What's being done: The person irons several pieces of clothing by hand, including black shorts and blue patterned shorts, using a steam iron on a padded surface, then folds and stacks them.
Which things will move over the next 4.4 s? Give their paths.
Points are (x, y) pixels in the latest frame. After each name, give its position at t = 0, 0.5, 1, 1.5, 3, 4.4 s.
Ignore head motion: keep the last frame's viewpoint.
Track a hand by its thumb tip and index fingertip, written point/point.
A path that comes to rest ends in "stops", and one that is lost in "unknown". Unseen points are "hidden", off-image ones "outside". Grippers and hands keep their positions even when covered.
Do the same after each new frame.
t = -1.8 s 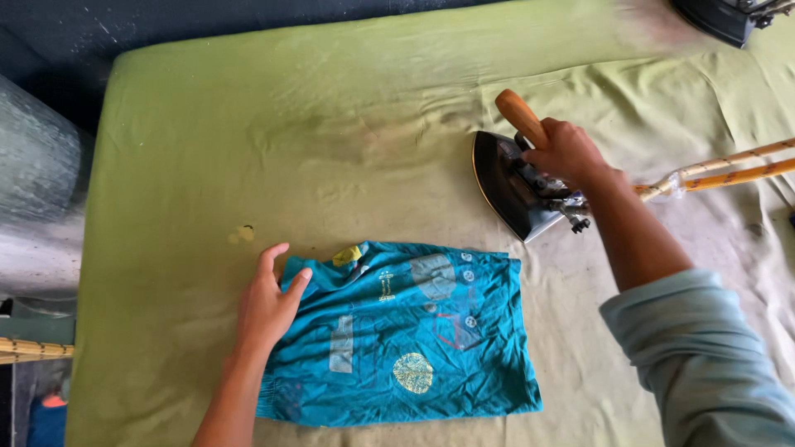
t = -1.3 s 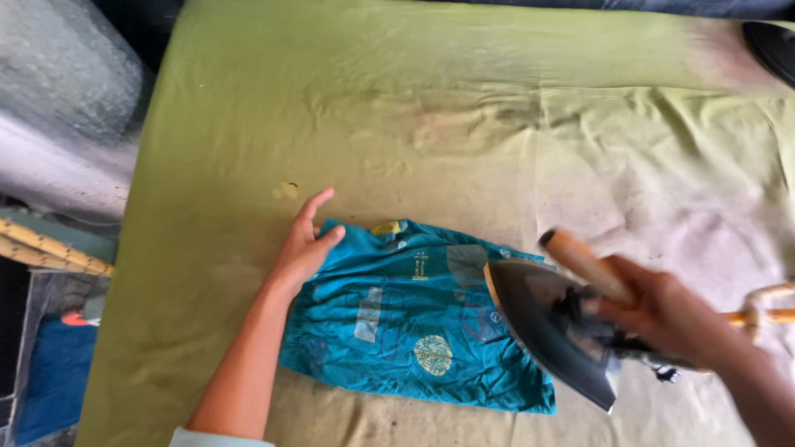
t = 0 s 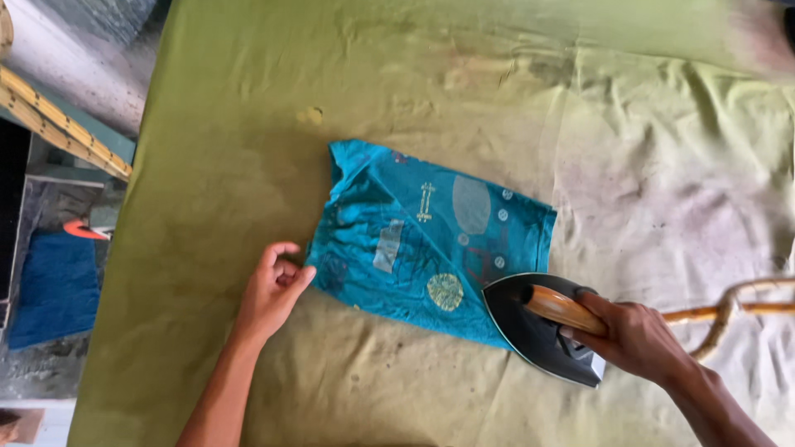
teal patterned shorts: (422, 242) (428, 227) (430, 247) (429, 253) (446, 242) (430, 245)
steam iron with wooden handle: (549, 323) (388, 265) (571, 229) (615, 210) (621, 227) (498, 236)
left hand: (312, 278)/(302, 264) (298, 272)/(291, 263) (331, 195)/(311, 174) (341, 158)/(329, 153) (319, 298)/(316, 292) (298, 283)/(290, 281)
right hand: (566, 340)/(583, 328) (392, 273)/(399, 247) (585, 225)/(605, 213) (524, 220)/(523, 195) (649, 228)/(658, 206) (512, 241)/(510, 202)

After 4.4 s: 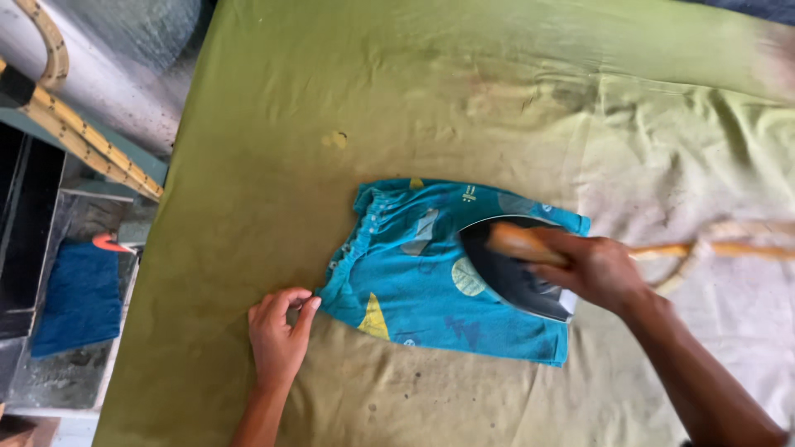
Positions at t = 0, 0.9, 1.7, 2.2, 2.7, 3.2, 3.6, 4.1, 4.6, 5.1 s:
teal patterned shorts: (450, 271) (449, 270) (495, 283) (626, 404) (706, 376) outside outside outside outside outside
steam iron with wooden handle: (519, 263) (590, 186) (596, 168) stops
left hand: (318, 307)/(310, 305) (406, 377)/(399, 357) (381, 319)/(351, 299) (515, 381)/(522, 357) (783, 275)/(779, 241) outside/(754, 429) outside outside outside outside
right hand: (535, 270)/(533, 231) (608, 162)/(622, 120) (665, 235)/(677, 216) outside outside outside outside outside outside outside

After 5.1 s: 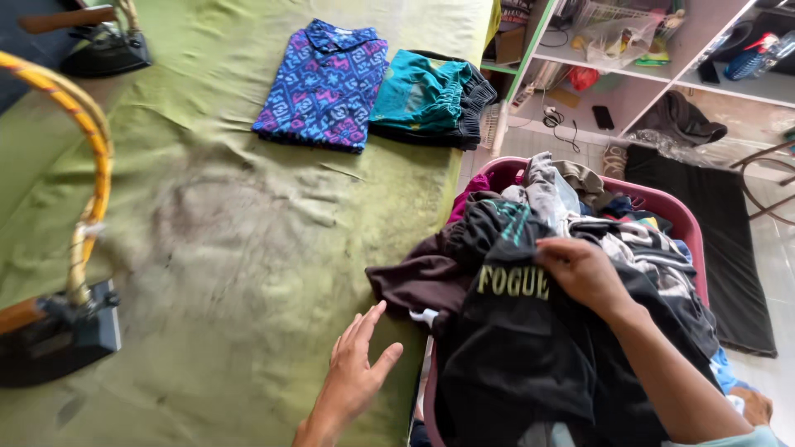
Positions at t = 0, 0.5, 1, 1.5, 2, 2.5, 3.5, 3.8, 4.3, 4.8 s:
black FOGUE shorts with stripes: (528, 317) (292, 411) outside outside outside outside outside outside outside (91, 283)
left hand: (400, 354)/(386, 312) outside outside outside unknown
right hand: (539, 265)/(536, 258) outside outside (21, 418)/outside outside unknown

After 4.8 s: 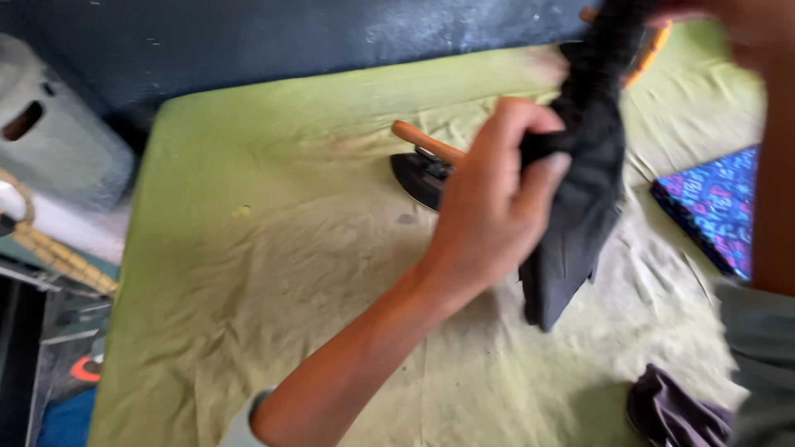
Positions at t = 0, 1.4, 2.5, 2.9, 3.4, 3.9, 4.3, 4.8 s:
steam iron with wooden handle: (425, 168) (425, 168) (432, 272) (371, 256) (459, 245) (420, 265) (449, 314) (340, 345)
black FOGUE shorts with stripes: (578, 186) (373, 296) (374, 305) (375, 315) (377, 312) (371, 303) (370, 298) (378, 294)
left hand: (556, 165)/(553, 140) (258, 289)/(243, 278) (258, 286)/(239, 272) (266, 290)/(235, 272) (256, 298)/(224, 280) (256, 288)/(223, 273) (267, 348)/(250, 338) (259, 360)/(257, 355)
right hand: (647, 25)/(666, 34) (420, 261)/(413, 244) (439, 284)/(444, 264) (371, 261)/(376, 246) (473, 245)/(482, 232) (427, 267)/(439, 255) (458, 332)/(471, 316) (329, 372)/(337, 350)

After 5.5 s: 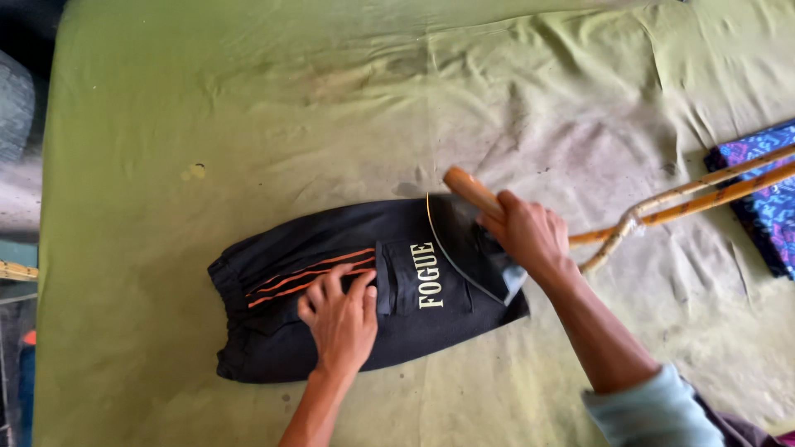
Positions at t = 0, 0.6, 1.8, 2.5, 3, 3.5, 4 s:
steam iron with wooden handle: (478, 242) (479, 200) (470, 216) (304, 295) (475, 229) (568, 202) (568, 202)
black FOGUE shorts with stripes: (370, 288) (374, 285) (370, 286) (367, 299) (364, 282) (378, 283) (325, 290)
left hand: (373, 298)/(373, 280) (412, 294)/(384, 280) (291, 287)/(274, 263) (235, 301)/(200, 285) (192, 308)/(171, 293) (293, 332)/(266, 293) (289, 308)/(286, 278)
right hand: (481, 225)/(504, 219) (477, 183)/(486, 170) (479, 207)/(484, 189) (309, 294)/(299, 268) (483, 222)/(492, 195) (498, 274)/(523, 260) (367, 274)/(370, 216)

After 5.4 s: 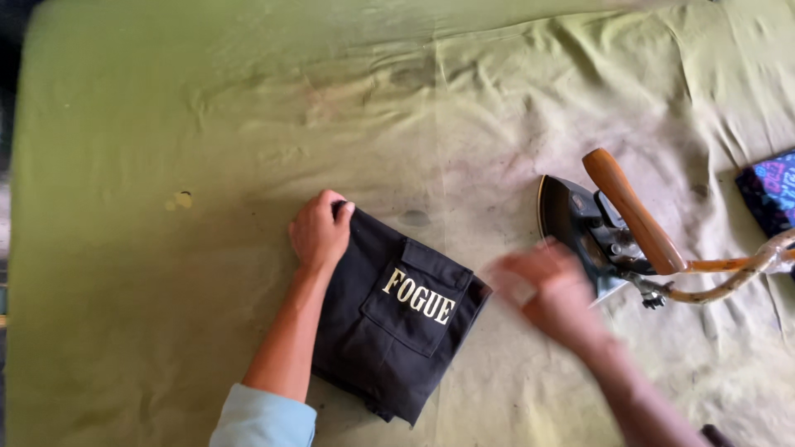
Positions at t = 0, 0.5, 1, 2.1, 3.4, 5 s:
steam iron with wooden handle: (594, 233) (574, 243) (359, 257) (519, 252) (535, 249) (513, 246)
black FOGUE shorts with stripes: (391, 313) (389, 318) (389, 318) (381, 353) (389, 277) (394, 284)
left hand: (352, 212)/(342, 209) (145, 329)/(104, 314) (133, 357)/(95, 344) (329, 263)/(319, 237) (308, 368)/(298, 366) (113, 401)/(85, 389)
right hand: (490, 296)/(495, 274) (592, 242)/(595, 223) (351, 247)/(363, 228) (532, 240)/(546, 201) (550, 241)/(598, 180) (513, 227)/(522, 198)

